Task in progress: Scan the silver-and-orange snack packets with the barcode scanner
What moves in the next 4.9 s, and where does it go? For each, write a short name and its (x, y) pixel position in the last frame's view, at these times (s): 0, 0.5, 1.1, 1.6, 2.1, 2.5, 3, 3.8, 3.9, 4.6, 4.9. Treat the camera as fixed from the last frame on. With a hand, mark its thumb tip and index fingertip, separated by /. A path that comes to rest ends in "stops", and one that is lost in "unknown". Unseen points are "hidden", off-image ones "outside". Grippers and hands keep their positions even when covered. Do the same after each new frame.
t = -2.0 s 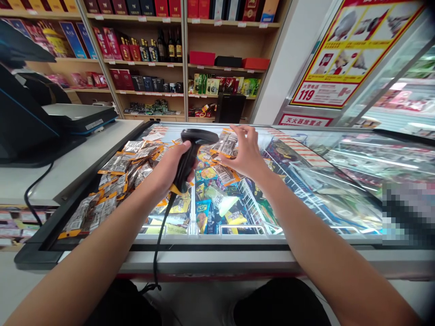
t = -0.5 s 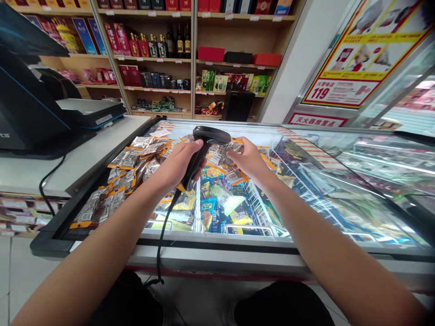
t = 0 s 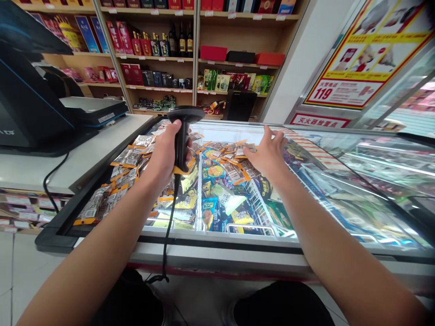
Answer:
black barcode scanner: (183, 135) (175, 131) (177, 132) (175, 130) (183, 135) (193, 143) (204, 150) (196, 144) stops
bunch of silver-and-orange snack packets: (235, 160) (241, 157) (275, 166) (283, 161) (290, 167) stops
silver-and-orange snack packet: hidden hidden hidden hidden (202, 145) (220, 148) (223, 154) (247, 155) (248, 159) hidden hidden
silver-and-orange snack packet: hidden hidden hidden hidden hidden (203, 182) (203, 182) (203, 182) (203, 182) (225, 139) (216, 148)
left hand: (182, 115)/(189, 133) (171, 112)/(181, 130) (173, 112)/(183, 132) (171, 110)/(181, 129) (182, 117)/(188, 135) (197, 130)/(199, 145) (207, 140)/(206, 156) (201, 133)/(202, 148) (199, 131)/(201, 145) (196, 128)/(200, 143) (196, 128)/(200, 143)
right hand: (244, 145)/(262, 124) (199, 149)/(200, 142) (236, 152)/(231, 150) (228, 135)/(235, 142) (199, 154)/(201, 140) (230, 153)/(216, 138) (236, 155)/(223, 135) (260, 153)/(249, 140) (255, 150)/(247, 136) (212, 148)/(224, 143) (216, 146)/(228, 147)

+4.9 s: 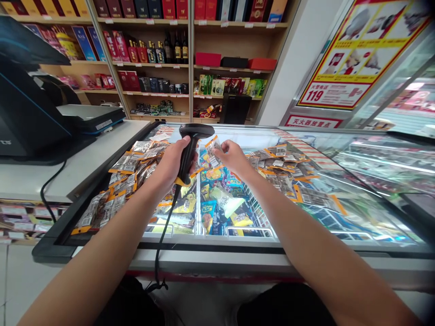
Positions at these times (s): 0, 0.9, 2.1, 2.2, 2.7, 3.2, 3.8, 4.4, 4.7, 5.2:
black barcode scanner: (190, 149) (187, 147) (189, 147) (193, 149) (188, 148) (170, 139) (174, 142) (196, 154) (196, 154) (160, 134)
silver-and-orange snack packet: (213, 152) (227, 140) (213, 148) (216, 151) (231, 154) hidden hidden hidden hidden hidden
silver-and-orange snack packet: hidden hidden hidden hidden hidden (192, 147) (199, 158) (222, 145) (222, 146) (252, 149)
left hand: (192, 135)/(197, 149) (188, 132)/(193, 146) (190, 135)/(194, 149) (195, 138)/(197, 152) (191, 134)/(193, 149) (165, 120)/(175, 137) (173, 123)/(180, 139) (198, 140)/(199, 155) (198, 141)/(200, 158) (150, 112)/(165, 130)
right hand: (213, 150)/(224, 150) (227, 140)/(233, 140) (221, 141)/(221, 143) (221, 141)/(223, 145) (234, 142)/(233, 147) (195, 149)/(193, 138) (204, 159)/(204, 159) (212, 150)/(227, 135) (211, 151)/(226, 133) (245, 152)/(270, 135)

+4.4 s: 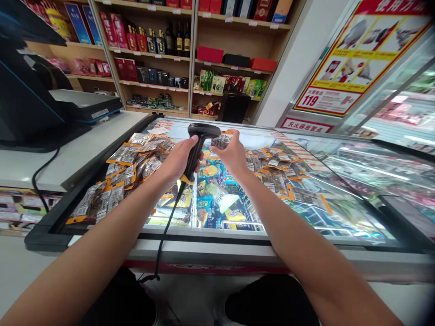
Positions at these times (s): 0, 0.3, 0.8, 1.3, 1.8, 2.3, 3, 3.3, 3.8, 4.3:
black barcode scanner: (197, 148) (197, 148) (162, 125) (165, 125) (172, 130) (195, 147) (169, 130) (172, 130) (181, 137) (187, 141)
silver-and-orange snack packet: (222, 141) (221, 142) (249, 147) hidden hidden hidden hidden hidden hidden hidden
silver-and-orange snack packet: hidden hidden hidden (179, 156) (186, 153) (224, 147) (225, 154) (225, 154) hidden hidden
silver-and-orange snack packet: hidden hidden hidden hidden hidden hidden hidden (174, 172) (205, 146) (216, 142)
left hand: (201, 134)/(200, 149) (201, 135)/(201, 152) (153, 102)/(168, 122) (159, 104)/(170, 124) (169, 110)/(179, 127) (199, 136)/(198, 152) (169, 110)/(176, 128) (170, 111)/(178, 129) (184, 119)/(187, 136) (191, 127)/(193, 143)
right hand: (211, 146)/(226, 132) (210, 146)/(226, 130) (242, 150)/(268, 135) (165, 167)/(180, 160) (190, 156)/(191, 148) (222, 130)/(221, 139) (230, 135)/(241, 121) (163, 176)/(170, 172) (207, 145)/(215, 139) (220, 139)/(226, 133)

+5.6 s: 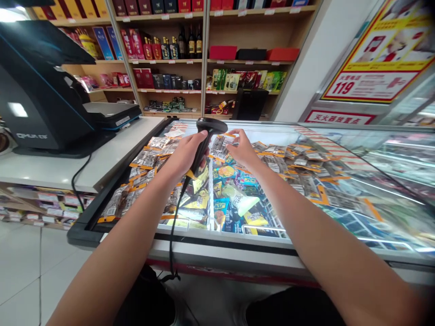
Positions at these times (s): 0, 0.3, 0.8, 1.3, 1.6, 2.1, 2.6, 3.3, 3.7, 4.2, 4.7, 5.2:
black barcode scanner: (205, 141) (217, 156) (199, 142) (178, 130) (187, 134) (205, 145) (184, 132) (179, 130) (193, 137) (194, 138) (178, 129) (179, 129)
silver-and-orange snack packet: (221, 147) (242, 132) (256, 142) (249, 151) (249, 151) hidden hidden hidden hidden hidden hidden hidden
silver-and-orange snack packet: hidden hidden hidden (184, 170) (201, 154) (225, 148) (251, 151) (244, 155) hidden hidden hidden hidden
silver-and-orange snack packet: hidden hidden hidden hidden hidden hidden hidden (183, 173) (215, 138) (223, 139) (248, 154) (248, 154)
left hand: (207, 131)/(207, 146) (221, 146)/(219, 164) (204, 130)/(203, 144) (174, 111)/(185, 127) (186, 116)/(194, 131) (210, 135)/(209, 150) (182, 112)/(191, 129) (174, 112)/(188, 126) (192, 120)/(198, 136) (196, 122)/(200, 137) (173, 111)/(183, 129) (174, 110)/(187, 125)
right hand: (226, 145)/(229, 134) (241, 136)/(246, 126) (255, 137)/(263, 127) (172, 171)/(181, 179) (205, 147)/(208, 152) (232, 132)/(232, 140) (249, 141)/(261, 132) (183, 167)/(185, 171) (223, 138)/(225, 141) (231, 137)/(232, 139) (179, 166)/(187, 165) (183, 166)/(182, 165)

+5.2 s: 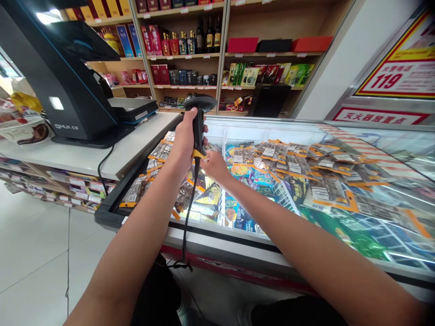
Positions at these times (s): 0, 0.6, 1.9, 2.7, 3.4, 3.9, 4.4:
black barcode scanner: (198, 122) (227, 140) (203, 126) (218, 140) (201, 124) (211, 131) (218, 138)
silver-and-orange snack packet: (203, 165) (246, 147) (244, 155) hidden hidden hidden hidden
silver-and-orange snack packet: hidden hidden (186, 189) (236, 143) (243, 149) hidden hidden
silver-and-orange snack packet: hidden hidden hidden hidden (188, 179) (220, 151) (243, 144)
left hand: (195, 102)/(206, 119) (232, 131)/(229, 145) (202, 110)/(210, 126) (223, 129)/(221, 144) (203, 107)/(209, 124) (215, 114)/(218, 130) (222, 127)/(223, 143)
right hand: (198, 160)/(197, 159) (247, 128)/(250, 126) (191, 202)/(191, 183) (243, 140)/(241, 129) (180, 183)/(186, 185) (229, 139)/(232, 142) (250, 130)/(252, 132)

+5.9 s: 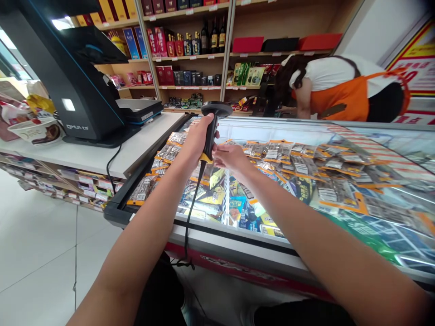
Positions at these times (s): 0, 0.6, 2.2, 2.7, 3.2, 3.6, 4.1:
black barcode scanner: (211, 128) (225, 140) (212, 129) (208, 126) (222, 137) (231, 150) (203, 128)
silver-and-orange snack packet: (219, 156) (248, 143) hidden hidden hidden hidden hidden
silver-and-orange snack packet: hidden hidden hidden (220, 158) (236, 145) (253, 140) (250, 149)
left hand: (213, 110)/(220, 124) (231, 128)/(231, 142) (219, 115)/(218, 129) (212, 111)/(212, 125) (228, 123)/(227, 137) (238, 141)/(235, 155) (206, 110)/(210, 125)
right hand: (210, 154)/(211, 152) (257, 128)/(257, 124) unknown

